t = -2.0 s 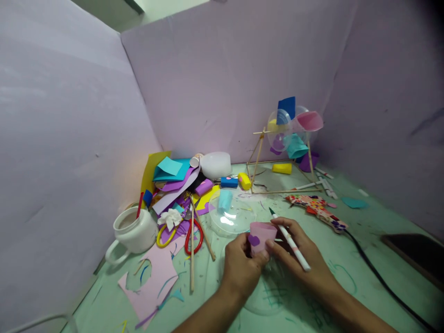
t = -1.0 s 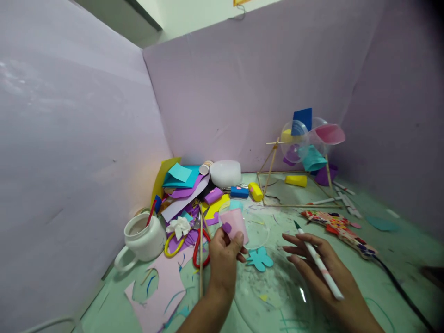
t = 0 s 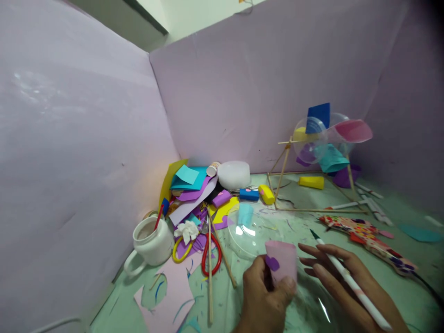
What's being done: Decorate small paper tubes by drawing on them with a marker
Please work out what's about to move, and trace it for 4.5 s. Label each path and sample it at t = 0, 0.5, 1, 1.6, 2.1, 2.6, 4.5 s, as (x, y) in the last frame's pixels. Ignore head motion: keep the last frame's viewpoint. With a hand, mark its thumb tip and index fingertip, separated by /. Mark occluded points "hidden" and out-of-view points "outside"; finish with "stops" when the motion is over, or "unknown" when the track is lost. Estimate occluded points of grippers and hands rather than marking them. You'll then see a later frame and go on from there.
pink paper tube with purple heart: (257, 244) (266, 252) (291, 269) (292, 271) (291, 270) (307, 274) (311, 272)
white marker with green tip: (350, 281) (352, 283) (352, 281) (349, 288) (345, 287) (354, 285) (356, 289)
right hand: (314, 266)/(314, 249) (316, 267)/(316, 249) (315, 264)/(315, 249) (313, 271)/(310, 254) (311, 276)/(311, 256) (316, 272)/(318, 251) (316, 273)/(316, 252)

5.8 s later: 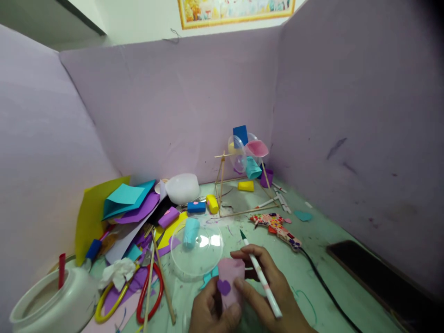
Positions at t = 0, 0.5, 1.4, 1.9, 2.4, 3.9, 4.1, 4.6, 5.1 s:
pink paper tube with purple heart: (231, 282) (228, 282) (240, 302) (239, 303) (227, 287) (237, 296) (241, 294) (233, 295) (234, 298)
white marker with green tip: (261, 275) (265, 261) (262, 286) (265, 282) (277, 255) (264, 266) (266, 264) (266, 260) (255, 272)
left hand: (238, 299)/(240, 278) (230, 288)/(236, 280) (251, 317)/(244, 284) (247, 310)/(243, 285) (232, 294)/(232, 281) (239, 304)/(243, 290) (243, 308)/(247, 294) (240, 311)/(242, 291) (238, 311)/(247, 300)
right hand: (241, 278)/(242, 255) (246, 265)/(247, 245) (244, 293)/(241, 278) (247, 289)/(245, 275) (256, 258)/(259, 241) (246, 276)/(246, 254) (247, 276)/(246, 255) (248, 273)/(248, 249) (242, 294)/(237, 259)

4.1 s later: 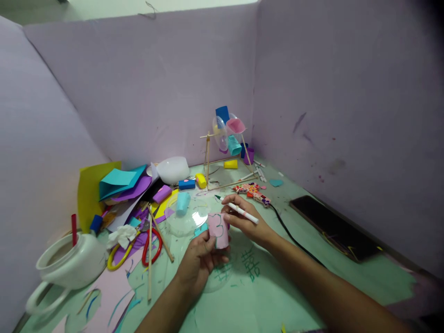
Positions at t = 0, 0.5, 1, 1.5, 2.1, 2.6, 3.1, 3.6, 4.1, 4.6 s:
pink paper tube with purple heart: (219, 230) (213, 232) (213, 232) (211, 229) (212, 230) (213, 230) (211, 228) stops
white marker with green tip: (237, 209) (237, 206) (229, 215) (231, 216) (231, 214) (231, 214) (231, 215) (232, 214) (233, 216) (232, 213)
left hand: (219, 237)/(224, 232) (217, 238)/(220, 231) (215, 237)/(223, 234) (221, 238)/(216, 226) (223, 241)/(217, 228) (223, 241)/(217, 227) (221, 238)/(217, 229) (217, 235)/(215, 229) (217, 236)/(215, 229) (210, 234)/(217, 233)
right hand: (223, 218)/(223, 206) (223, 215)/(225, 203) (218, 227)/(217, 211) (216, 230)/(219, 209) (215, 233)/(218, 213) (215, 231)/(219, 214) (215, 230)/(219, 213) (215, 226)/(220, 212) (215, 225)/(221, 212) (217, 225)/(222, 208)

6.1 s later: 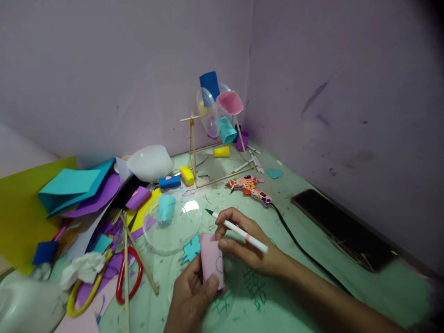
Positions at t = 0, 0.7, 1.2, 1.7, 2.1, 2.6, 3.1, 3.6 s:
pink paper tube with purple heart: (212, 261) (190, 250) (193, 249) (201, 257) (205, 266) (213, 255) (206, 256) (205, 252)
white marker with green tip: (238, 231) (265, 207) (270, 210) (255, 234) (233, 243) (241, 235) (265, 222) (258, 223)
left hand: (218, 272)/(214, 246) (196, 260)/(193, 243) (206, 270)/(197, 246) (215, 271)/(208, 255) (220, 281)/(214, 255) (222, 268)/(221, 244) (213, 265)/(214, 248) (214, 263)/(214, 245)
right hand: (219, 243)/(218, 226) (249, 202)/(236, 201) (253, 210)/(238, 212) (237, 237)/(228, 234) (216, 244)/(212, 231) (222, 233)/(220, 223) (244, 217)/(234, 213) (246, 222)/(236, 223)

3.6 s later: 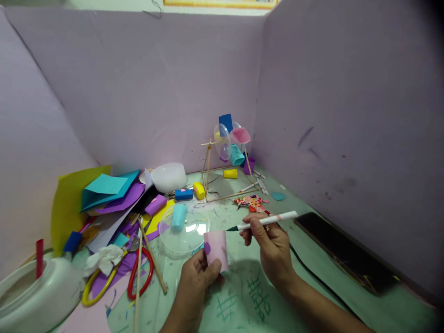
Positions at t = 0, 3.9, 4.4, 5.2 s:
white marker with green tip: (263, 222) (247, 236) (247, 235) (265, 224)
right hand: (253, 219)/(245, 223) (231, 239)/(230, 233) (230, 242)/(231, 229) (245, 218)/(240, 214)

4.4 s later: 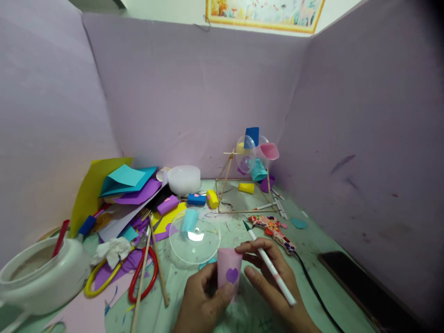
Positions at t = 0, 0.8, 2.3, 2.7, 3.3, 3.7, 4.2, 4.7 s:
white marker with green tip: (270, 264) (293, 256) (281, 253) (278, 263) (277, 263) (272, 264) (266, 267) (272, 259)
left hand: (237, 281)/(238, 271) (230, 276)/(231, 270) (230, 275)/(232, 271) (237, 281)/(228, 264) (235, 279)/(233, 277) (238, 280)/(233, 268) stops
right hand: (248, 267)/(250, 252) (269, 243)/(262, 237) (269, 246)/(258, 247) (261, 259)/(252, 258) (259, 259)/(252, 258) (254, 263)/(247, 258) (250, 266)/(242, 260) (255, 256)/(248, 257)

